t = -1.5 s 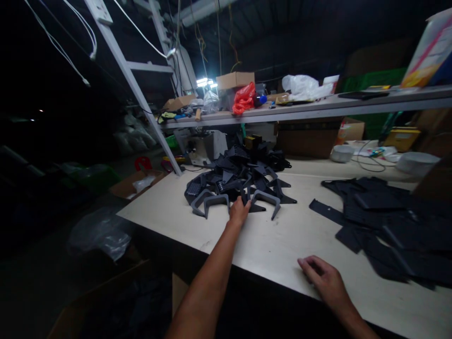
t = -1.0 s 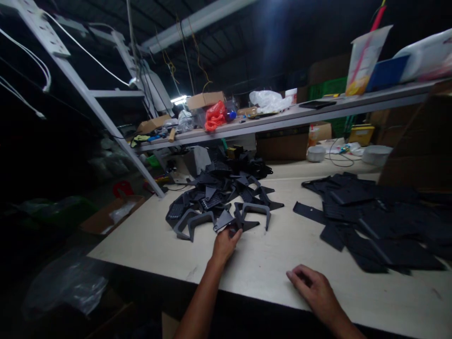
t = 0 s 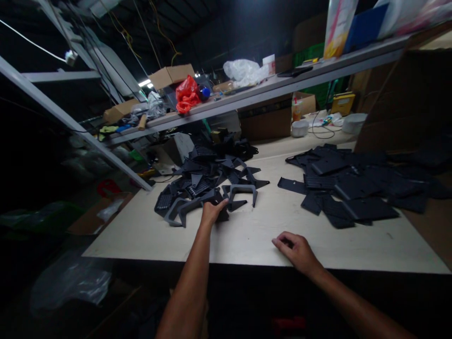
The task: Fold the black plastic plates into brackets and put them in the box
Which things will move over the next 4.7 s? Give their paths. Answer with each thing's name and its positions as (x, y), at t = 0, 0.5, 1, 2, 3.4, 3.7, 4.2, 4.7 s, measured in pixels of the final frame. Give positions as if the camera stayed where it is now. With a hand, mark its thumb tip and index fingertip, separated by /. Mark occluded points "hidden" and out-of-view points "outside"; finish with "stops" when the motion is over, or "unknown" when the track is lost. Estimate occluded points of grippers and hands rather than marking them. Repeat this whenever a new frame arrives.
black ribbed plastic bracket: (218, 205) (217, 240) (215, 298) (262, 320) outside outside outside outside
black plastic cover plate: (367, 209) (358, 209) (341, 208) (291, 243) outside outside outside outside
right hand: (273, 239)/(276, 247) (350, 214)/(354, 204) (357, 217)/(346, 197) (290, 249)/(291, 223) outside/(286, 295) outside/(292, 313) outside outside

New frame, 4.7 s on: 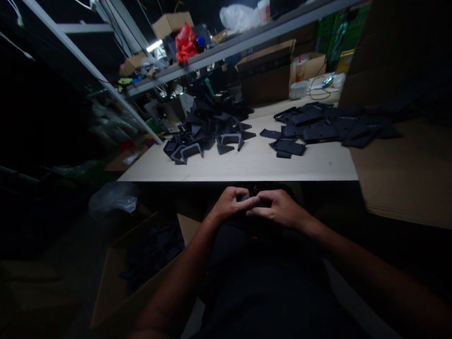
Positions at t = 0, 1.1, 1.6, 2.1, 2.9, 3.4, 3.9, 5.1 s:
black ribbed plastic bracket: (249, 200) (233, 189) (224, 195) (220, 197) (219, 198) (223, 195) (221, 198) (230, 189)
black plastic cover plate: (254, 201) (235, 181) (225, 204) (223, 198) (223, 204) (226, 197) (225, 203) (231, 188)
left hand: (258, 199)/(244, 207) (222, 181)/(227, 185) (215, 182)/(229, 189) (220, 185)/(222, 186) (217, 187)/(218, 187) (218, 184)/(221, 185) (216, 185)/(222, 187) (220, 193)/(226, 192)
right hand: (249, 211)/(254, 211) (248, 176)/(249, 188) (229, 212)/(229, 213) (223, 199)/(222, 197) (228, 196)/(226, 201) (224, 198)/(223, 198) (230, 194)/(230, 200) (234, 182)/(233, 189)

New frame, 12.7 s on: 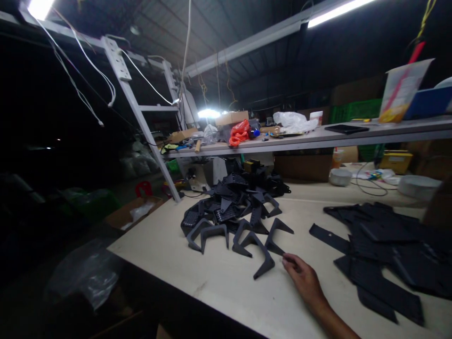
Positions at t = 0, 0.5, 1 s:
black ribbed plastic bracket: (276, 236) (278, 235) (282, 248)
right hand: (285, 261)/(283, 257) (284, 252)/(281, 238) (292, 261)/(290, 253)

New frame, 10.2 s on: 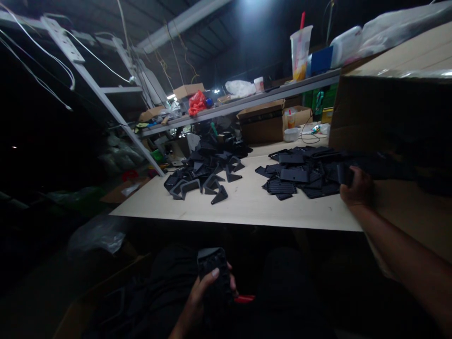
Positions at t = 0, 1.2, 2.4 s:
black ribbed plastic bracket: (215, 277) (201, 278) (152, 299)
black plastic cover plate: (344, 175) (258, 207) (262, 205)
left hand: (218, 267)/(229, 268) (200, 267)/(214, 270) (140, 279)/(168, 274)
right hand: (342, 183)/(349, 167) (265, 210)/(267, 200) (267, 208)/(271, 198)

